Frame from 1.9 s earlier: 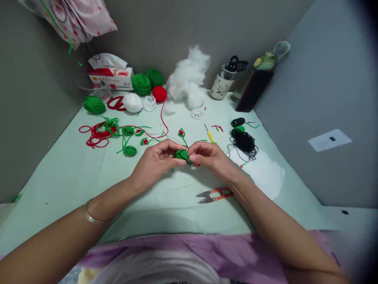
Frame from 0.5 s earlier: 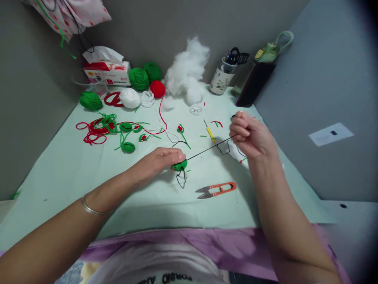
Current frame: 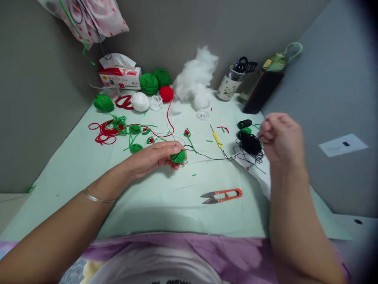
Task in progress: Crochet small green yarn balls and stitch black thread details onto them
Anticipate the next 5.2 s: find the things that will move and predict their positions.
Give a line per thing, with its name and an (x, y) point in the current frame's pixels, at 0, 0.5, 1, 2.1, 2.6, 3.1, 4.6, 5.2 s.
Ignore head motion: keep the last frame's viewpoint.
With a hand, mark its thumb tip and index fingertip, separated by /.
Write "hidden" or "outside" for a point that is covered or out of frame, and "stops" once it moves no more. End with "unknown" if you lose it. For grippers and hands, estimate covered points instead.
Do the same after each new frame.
green crochet ball with black stripes: (178, 157) (181, 155) (184, 156) (186, 154) (189, 163) (190, 160) (192, 168) (192, 168)
orange thread snips: (223, 196) (223, 196) (217, 185) (214, 145) (221, 142) (222, 140) (198, 163) (199, 163)
black thread strand with needle: (216, 159) (212, 158) (212, 158) (198, 152) (200, 150) (207, 152) (211, 148) (211, 148)
left hand: (183, 149)/(183, 160) (185, 150)/(189, 151) (188, 159)/(190, 152) (187, 148)/(196, 152) (193, 159)/(196, 158) (192, 163)/(198, 150) (195, 174)/(204, 150) (195, 173)/(202, 149)
right hand: (268, 117)/(268, 124) (215, 185)/(215, 184) (218, 184)/(217, 193) (197, 151)/(197, 156) (202, 147)/(204, 153) (212, 141)/(204, 147) (196, 164)/(202, 173) (198, 165)/(209, 174)

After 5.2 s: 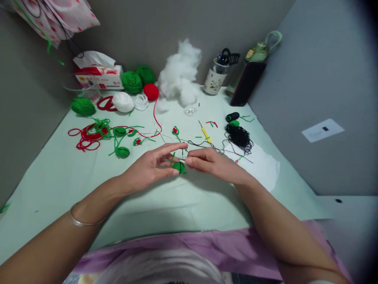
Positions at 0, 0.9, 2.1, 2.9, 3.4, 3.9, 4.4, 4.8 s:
green crochet ball with black stripes: (179, 167) (176, 165) (120, 121) (118, 127) (118, 131) stops
orange thread snips: (185, 161) (187, 180) (190, 177) stops
black thread strand with needle: (198, 145) (204, 144) (192, 149) (187, 146) (198, 129) (200, 126) (205, 146) (200, 156)
left hand: (181, 172)/(189, 146) (181, 168)/(181, 147) (116, 111)/(122, 107) (151, 136)/(149, 123) (153, 137)/(156, 144) (142, 136)/(140, 142) (157, 162)/(157, 167) (177, 174)/(173, 179)
right hand: (184, 164)/(197, 172) (174, 174)/(171, 169) (203, 137)/(200, 139) (204, 134)/(206, 135) (258, 107)/(263, 108) (281, 110)/(289, 107) (267, 108)/(270, 101) (234, 120)/(238, 125)

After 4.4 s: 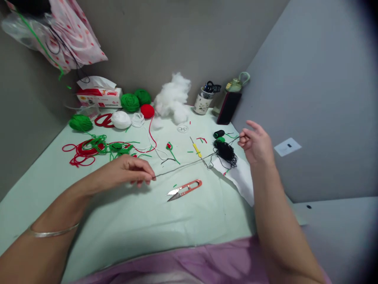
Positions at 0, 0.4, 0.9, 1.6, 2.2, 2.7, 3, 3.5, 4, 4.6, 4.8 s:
small plain green crochet ball: (220, 140) (221, 139) (197, 143) (173, 146) (173, 146) (173, 146) (173, 146) (175, 143) (159, 154) (154, 153) (153, 152)
black thread strand with needle: (196, 161) (192, 169) (180, 162) (170, 161) (169, 164) (168, 164) (172, 164) (172, 160) (171, 162) (167, 169) (167, 169)
left hand: (154, 176)/(153, 181) (171, 187)/(168, 192) (173, 185)/(169, 188) (164, 158)/(166, 161) (167, 169)/(162, 173) (159, 160)/(152, 160) (158, 159)/(153, 158) (166, 164)/(164, 167) (157, 153)/(159, 151) (152, 150)/(151, 150) (151, 149)/(150, 148)
right hand: (244, 129)/(246, 124) (220, 137)/(224, 141) (199, 145)/(198, 139) (168, 170)/(166, 174) (175, 166)/(173, 172) (178, 166)/(177, 173) (181, 155)/(180, 158) (176, 147)/(174, 142) (176, 153)/(170, 151) (174, 163)/(166, 155) (174, 164)/(166, 157)

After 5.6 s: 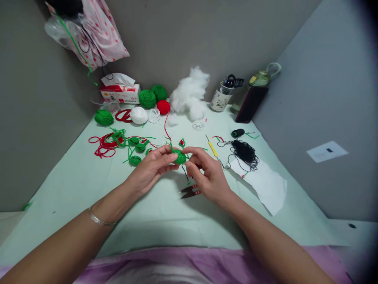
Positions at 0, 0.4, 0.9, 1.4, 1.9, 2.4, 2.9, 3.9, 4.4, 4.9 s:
small plain green crochet ball: (180, 158) (174, 162) (178, 156) (180, 152) (177, 157) (174, 165) (173, 166) (176, 155) stops
left hand: (179, 153)/(177, 152) (168, 142)/(167, 144) (175, 150)/(174, 146) (167, 140)/(168, 141) (180, 160)/(178, 153) (178, 168)/(176, 163) (177, 171)/(175, 165) (178, 154)/(178, 149) (178, 154)/(178, 147) (179, 157)/(178, 148)
right hand: (188, 163)/(183, 154) (181, 163)/(183, 168) (184, 159)/(186, 163) (186, 157)/(188, 160) (182, 164)/(181, 165) (184, 165)/(180, 164) (184, 167)/(179, 168) (177, 168)/(178, 161) (188, 158)/(192, 159) (181, 161)/(182, 168)

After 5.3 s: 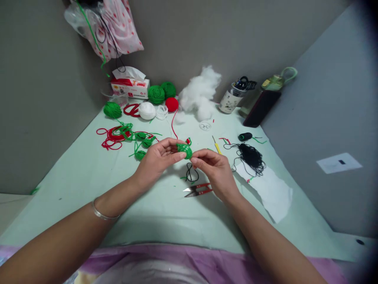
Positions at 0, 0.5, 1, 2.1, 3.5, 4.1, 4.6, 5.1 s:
small plain green crochet ball: (185, 151) (185, 151) (186, 153) (188, 159) (183, 164) (184, 162) (177, 154) (184, 159)
black thread strand with needle: (191, 173) (193, 172) (192, 173) (193, 175) (191, 177) (193, 175) (215, 151) (208, 159)
left hand: (188, 154)/(186, 145) (188, 155)/(185, 146) (190, 159)/(187, 149) (192, 166)/(189, 155) (185, 169)/(184, 164) (186, 168)/(186, 162) (179, 160)/(183, 154) (187, 156)/(190, 153)
right hand: (190, 159)/(192, 159) (191, 159)/(190, 158) (190, 162)/(192, 165) (192, 163)/(191, 159) (185, 162)/(185, 163) (189, 158)/(189, 162) (267, 128)/(270, 137) (233, 135)/(226, 136)

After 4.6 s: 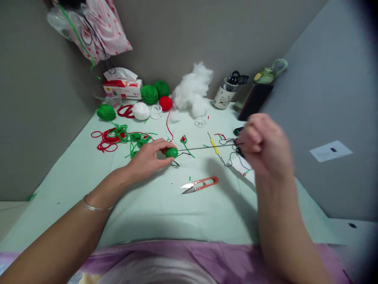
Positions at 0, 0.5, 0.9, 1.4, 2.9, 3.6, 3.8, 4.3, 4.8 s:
small plain green crochet ball: (171, 152) (178, 157) (178, 159) (184, 158) (174, 145) (176, 148) stops
black thread strand with needle: (207, 147) (201, 155) (197, 169) (199, 166) (192, 164) (188, 165) stops
left hand: (173, 158)/(177, 152) (180, 153)/(184, 151) (180, 154)/(187, 152) (186, 167)/(190, 152) (181, 152)/(174, 140) (182, 155)/(177, 141) stops
right hand: (253, 121)/(258, 129) (223, 130)/(218, 131) (194, 154)/(189, 166) (201, 147)/(201, 153) (198, 151)/(187, 153) (186, 159)/(186, 163) (184, 160)/(185, 165) (183, 160)/(183, 165) (182, 160)/(183, 160)

